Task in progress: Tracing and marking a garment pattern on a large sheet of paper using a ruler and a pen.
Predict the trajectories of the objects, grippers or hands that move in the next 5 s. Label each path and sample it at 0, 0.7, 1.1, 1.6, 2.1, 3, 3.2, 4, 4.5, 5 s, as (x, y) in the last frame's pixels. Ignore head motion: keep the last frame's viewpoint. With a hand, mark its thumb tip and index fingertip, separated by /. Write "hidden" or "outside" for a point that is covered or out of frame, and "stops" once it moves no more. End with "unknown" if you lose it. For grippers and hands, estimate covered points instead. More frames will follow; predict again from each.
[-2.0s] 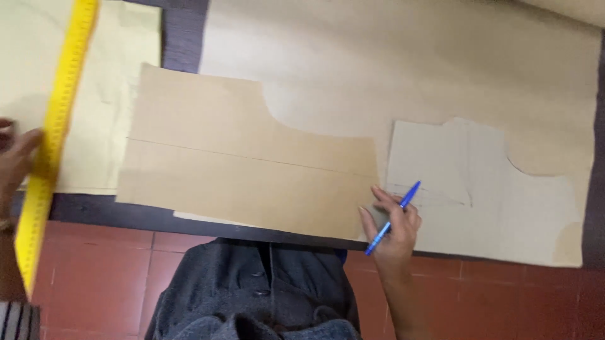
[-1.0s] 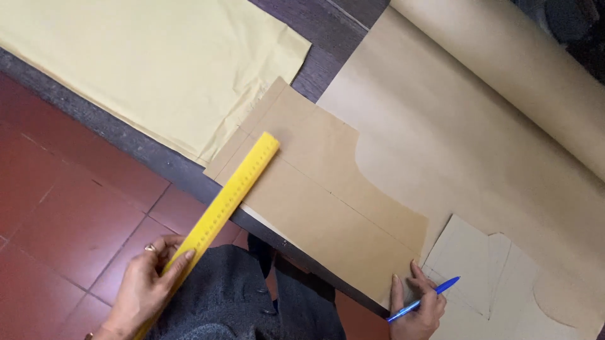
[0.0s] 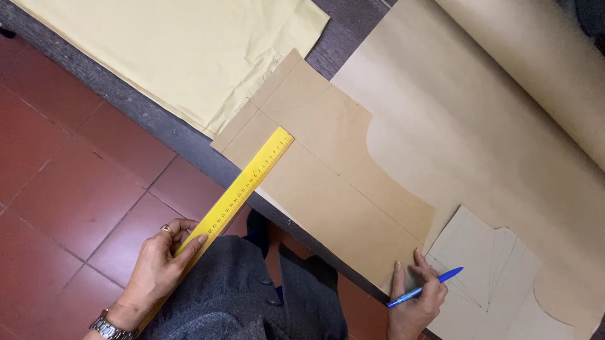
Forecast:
yellow ruler: (208, 231) (189, 165) (224, 94) (228, 90) (208, 110) (206, 227) (207, 226) (205, 228) (210, 228) (210, 227)
left hand: (203, 239)/(202, 232) (221, 187)/(188, 177) (243, 111)/(218, 102) (246, 110)/(231, 96) (224, 122)/(186, 124) (197, 240)/(197, 236) (200, 236)/(199, 233) (201, 234)/(200, 234) stops

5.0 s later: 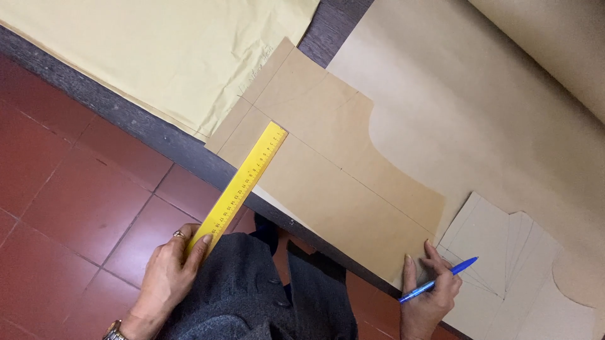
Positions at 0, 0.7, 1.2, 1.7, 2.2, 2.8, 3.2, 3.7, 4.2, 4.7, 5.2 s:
yellow ruler: (212, 229) (212, 228) (186, 151) (285, 154) (300, 157) (308, 161) (297, 157) (305, 157) stops
blue pen: (439, 280) (439, 279) (436, 280) (428, 279) (428, 280) (429, 278) (431, 280) (474, 243) (475, 259) (471, 261) (467, 257)
left hand: (207, 238)/(205, 237) (206, 238)/(205, 234) (173, 169)/(168, 151) (317, 172)/(318, 166) (316, 165)/(323, 150) (371, 240)/(398, 222) (356, 227)/(390, 219) (366, 231)/(392, 224) (372, 239)/(394, 226) (370, 237)/(393, 223) (367, 226)/(392, 208)
right hand: (409, 257)/(422, 263) (408, 255)/(422, 262) (407, 260)/(420, 260) (401, 257)/(416, 261) (403, 255)/(423, 255) (405, 254)/(420, 260) (405, 257)/(431, 247) (454, 230)/(454, 227) (449, 256)/(452, 253) (453, 264)/(446, 260) (450, 261)/(445, 258)

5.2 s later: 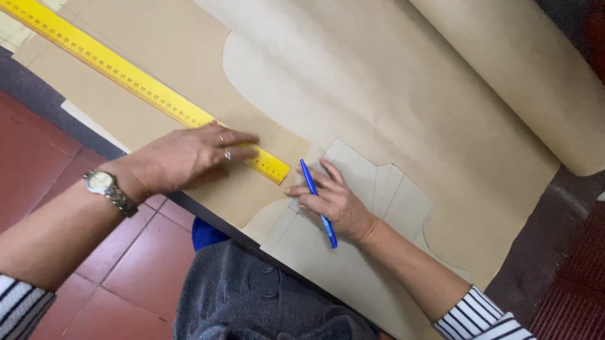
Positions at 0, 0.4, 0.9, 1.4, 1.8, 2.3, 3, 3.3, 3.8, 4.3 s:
yellow ruler: (132, 78) (128, 78) (127, 74) (123, 78) (156, 189) (217, 265) (216, 259) (215, 258) (212, 261) (211, 262)
left hand: (229, 172)/(256, 153) (124, 106)/(138, 76) (123, 93)/(151, 63) (120, 83)/(120, 72) (156, 204)/(152, 193) (217, 281)/(212, 247) (212, 274)/(210, 241) stops
right hand: (298, 205)/(299, 204) (298, 204)/(296, 202) (298, 204)/(292, 199) (300, 201)/(293, 199) (300, 204)/(301, 204) (296, 202)/(292, 197) (295, 202)/(295, 198) (297, 199)/(290, 192) stops

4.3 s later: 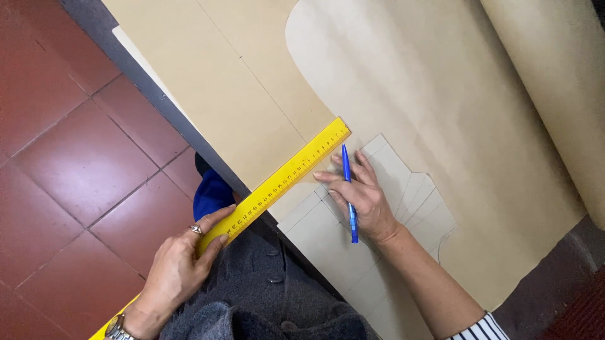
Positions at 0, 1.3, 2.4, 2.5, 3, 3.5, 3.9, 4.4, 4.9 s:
yellow ruler: (225, 229) (229, 228) (202, 191) (203, 168) (266, 87) (416, 314) outside outside outside
blue pen: (350, 193) (349, 193) (404, 198) (438, 221) outside outside outside outside outside
left hand: (224, 238)/(231, 207) (222, 239)/(226, 209) (200, 212)/(194, 175) (201, 192)/(192, 157) (287, 41)/(281, 90) (399, 336)/(408, 321) (338, 183)/(349, 154) (281, 177)/(268, 131) (293, 187)/(285, 155)
right hand: (326, 188)/(324, 180) (326, 188)/(325, 183) (383, 184)/(382, 184) (422, 202)/(417, 199) (422, 324)/(428, 313) outside outside outside (447, 332)/(444, 339)

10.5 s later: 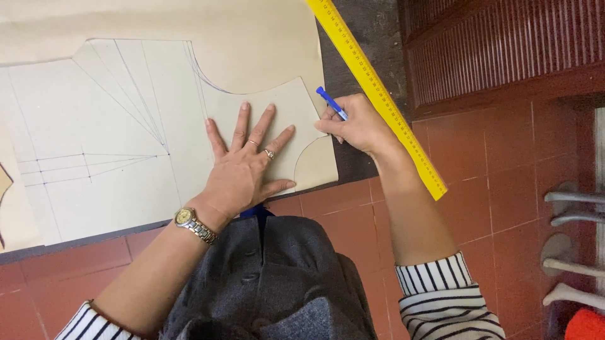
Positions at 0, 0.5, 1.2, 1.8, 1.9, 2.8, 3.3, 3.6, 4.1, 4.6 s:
blue pen: (333, 104) (332, 104) (333, 105) (419, 124) (413, 137) (319, 194) stops
right hand: (317, 124)/(325, 126) (315, 124)/(326, 126) (321, 128)/(324, 127) (445, 88)/(379, 103) (456, 120)/(381, 109) (302, 186)/(289, 173) (285, 185)/(282, 180) (286, 186)/(283, 180) (286, 186)/(285, 178) (288, 185)/(289, 179)

